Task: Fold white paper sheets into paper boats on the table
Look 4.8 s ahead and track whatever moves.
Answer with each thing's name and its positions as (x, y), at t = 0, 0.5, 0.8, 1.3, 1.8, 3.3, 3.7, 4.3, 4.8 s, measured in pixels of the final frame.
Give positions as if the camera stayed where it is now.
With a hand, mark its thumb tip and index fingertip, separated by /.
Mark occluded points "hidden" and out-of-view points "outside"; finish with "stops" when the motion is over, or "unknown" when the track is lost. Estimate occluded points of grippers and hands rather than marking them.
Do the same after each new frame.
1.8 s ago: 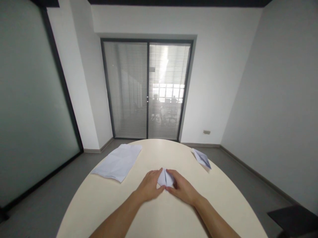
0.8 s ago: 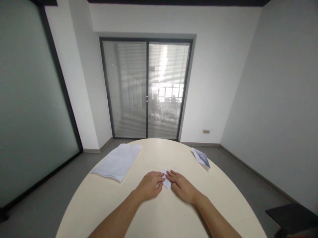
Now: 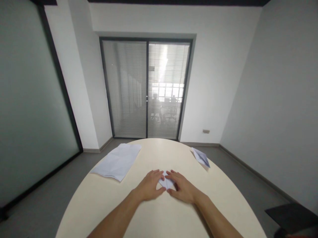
folded white paper boat: (166, 182) (167, 182) (167, 182) (165, 179) (167, 174) (164, 176) (167, 179) (166, 176) (167, 175)
left hand: (164, 190)/(165, 181) (164, 190)/(167, 176) (164, 187)/(167, 176) (162, 183)/(167, 176) (160, 173)/(163, 171) (156, 172)/(159, 169) (160, 174)/(162, 173) (159, 172)/(161, 170) (159, 175)/(162, 169)
right hand: (169, 192)/(165, 177) (168, 195)/(164, 175) (168, 194)/(165, 175) (168, 182)/(163, 176) (173, 174)/(170, 171) (170, 187)/(166, 171) (170, 177)/(165, 174) (173, 172)/(169, 171) (172, 174)/(170, 170)

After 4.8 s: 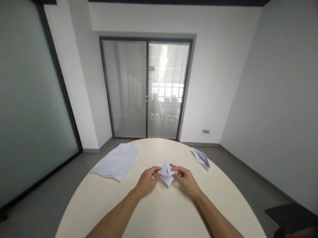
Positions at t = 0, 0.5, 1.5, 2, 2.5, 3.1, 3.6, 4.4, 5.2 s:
folded white paper boat: (166, 175) (166, 172) (167, 177) (167, 175) (167, 170) (166, 166) (165, 166) (164, 171) (166, 174)
left hand: (159, 175)/(162, 169) (157, 174)/(161, 169) (162, 172)/(164, 175) (156, 168)/(158, 168) (154, 165)/(154, 166) (151, 163)/(150, 164) (149, 162)/(148, 162) (163, 180)/(160, 162) (161, 176)/(162, 170)
right hand: (172, 174)/(170, 170) (173, 175)/(169, 170) (169, 173)/(167, 174) (176, 167)/(174, 168) (181, 165)/(180, 165) (183, 164)/(182, 164) (182, 163)/(181, 164) (178, 168)/(177, 169) (170, 179)/(167, 167)

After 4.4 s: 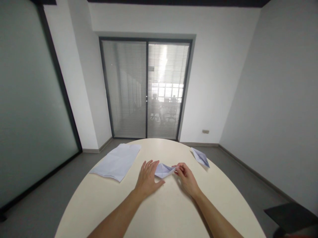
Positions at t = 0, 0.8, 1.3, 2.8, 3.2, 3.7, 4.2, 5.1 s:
folded white paper boat: (164, 171) (165, 174) (165, 176) (165, 181) (165, 180) stops
left hand: (163, 180)/(160, 162) (161, 176)/(162, 170) (163, 177)/(163, 176) (164, 183)/(166, 180) (164, 181)/(165, 179) (162, 178)/(165, 179) (161, 178)/(163, 179) (160, 179)/(162, 178)
right hand: (177, 168)/(177, 169) (170, 179)/(167, 167) (168, 177)/(165, 175) (167, 183)/(164, 180) (168, 180)/(165, 181) (172, 179)/(167, 179) (174, 180)/(169, 179) (177, 180)/(167, 181)

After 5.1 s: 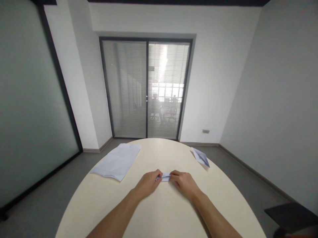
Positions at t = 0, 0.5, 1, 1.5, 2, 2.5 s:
folded white paper boat: (165, 178) (165, 178) (164, 176) (165, 175) (167, 174) (167, 171)
left hand: (160, 179)/(162, 178) (160, 178)/(165, 176) (160, 181)/(163, 174) (157, 180)/(164, 170) (154, 177)/(163, 170) (153, 172)/(159, 164)
right hand: (177, 180)/(167, 181) (174, 179)/(167, 177) (172, 180)/(166, 179) (171, 182)/(167, 170) (173, 173)/(172, 171) (175, 174)/(172, 174)

